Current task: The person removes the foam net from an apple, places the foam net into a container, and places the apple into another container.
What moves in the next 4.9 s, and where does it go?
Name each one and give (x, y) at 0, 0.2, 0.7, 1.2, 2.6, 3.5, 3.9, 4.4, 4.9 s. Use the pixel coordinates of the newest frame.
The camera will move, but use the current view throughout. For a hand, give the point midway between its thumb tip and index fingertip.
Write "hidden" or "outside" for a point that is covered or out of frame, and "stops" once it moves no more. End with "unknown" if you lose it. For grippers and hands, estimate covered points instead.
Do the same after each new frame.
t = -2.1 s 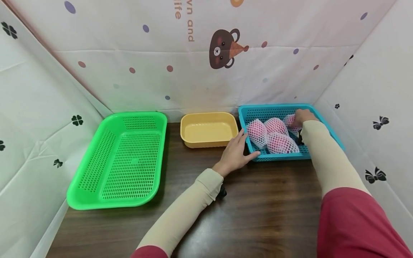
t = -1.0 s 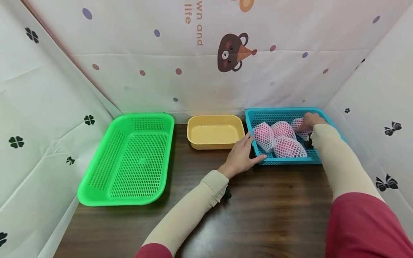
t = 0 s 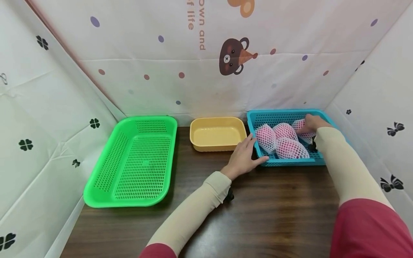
red apple: (303, 128) (303, 128) (304, 127) (305, 125) (305, 119) (301, 115) (299, 114) (293, 109) (282, 108)
white foam net: (303, 128) (303, 128) (304, 128) (306, 127) (303, 119) (300, 115) (297, 114) (291, 109) (281, 108)
right hand: (304, 127) (306, 125) (307, 123) (307, 122) (309, 118) (304, 115) (301, 113) (294, 109) (283, 108)

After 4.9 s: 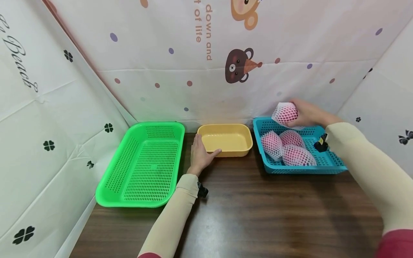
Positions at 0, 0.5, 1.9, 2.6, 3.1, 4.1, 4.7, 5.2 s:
red apple: (287, 114) (276, 114) (256, 118) (251, 121) (248, 122) (241, 132) (238, 140) (234, 148)
white foam net: (286, 114) (275, 114) (255, 118) (250, 121) (247, 122) (240, 132) (237, 140) (233, 148)
left hand: (211, 142) (211, 142) (210, 142) (210, 142) (211, 144) (210, 150) (209, 154) (207, 157)
right hand: (288, 114) (277, 114) (257, 118) (252, 120) (249, 122) (242, 131) (238, 141) (234, 148)

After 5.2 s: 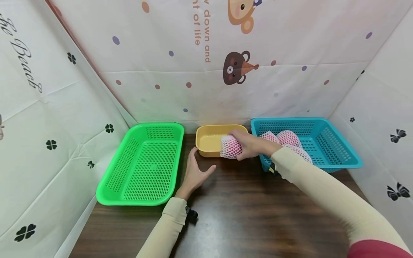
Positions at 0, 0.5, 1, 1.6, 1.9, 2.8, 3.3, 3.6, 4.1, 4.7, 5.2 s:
red apple: (232, 147) (230, 152) (227, 160) (225, 165) (223, 166) (222, 165) (223, 166) (222, 165) stops
white foam net: (231, 147) (229, 152) (226, 160) (224, 165) (222, 166) (222, 165) (223, 166) (222, 165) (222, 163) stops
left hand: (206, 157) (205, 159) (205, 160) (205, 163) (204, 163) (204, 163) (204, 164) (204, 163) (205, 163) (208, 164) (214, 164)
right hand: (232, 147) (230, 153) (228, 161) (226, 165) (224, 166) (223, 166) (223, 165) (224, 165) (226, 164) (230, 163) (234, 164)

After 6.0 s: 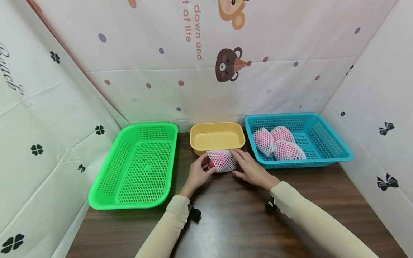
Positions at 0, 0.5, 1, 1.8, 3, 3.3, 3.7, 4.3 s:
red apple: (219, 161) (218, 161) (218, 162) (212, 164) (202, 168) stops
white foam net: (221, 161) (222, 161) (222, 162) (218, 162) (216, 163) (216, 161) (220, 156) (220, 144)
left hand: (214, 161) (215, 162) (215, 163) (212, 163) (206, 168) stops
right hand: (233, 162) (232, 162) (231, 163) (231, 165) (226, 163) (227, 159) (225, 149) (227, 142)

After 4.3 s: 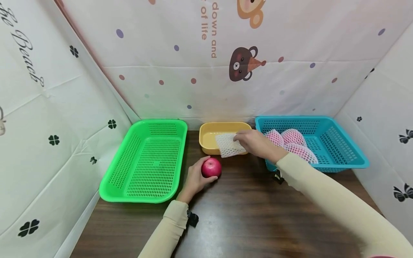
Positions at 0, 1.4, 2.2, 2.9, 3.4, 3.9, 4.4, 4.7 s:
white foam net: (230, 144) (214, 131) (215, 135) stops
right hand: (237, 142) (220, 134) (219, 139) (218, 140) (216, 141) (223, 150) (222, 158) (221, 158)

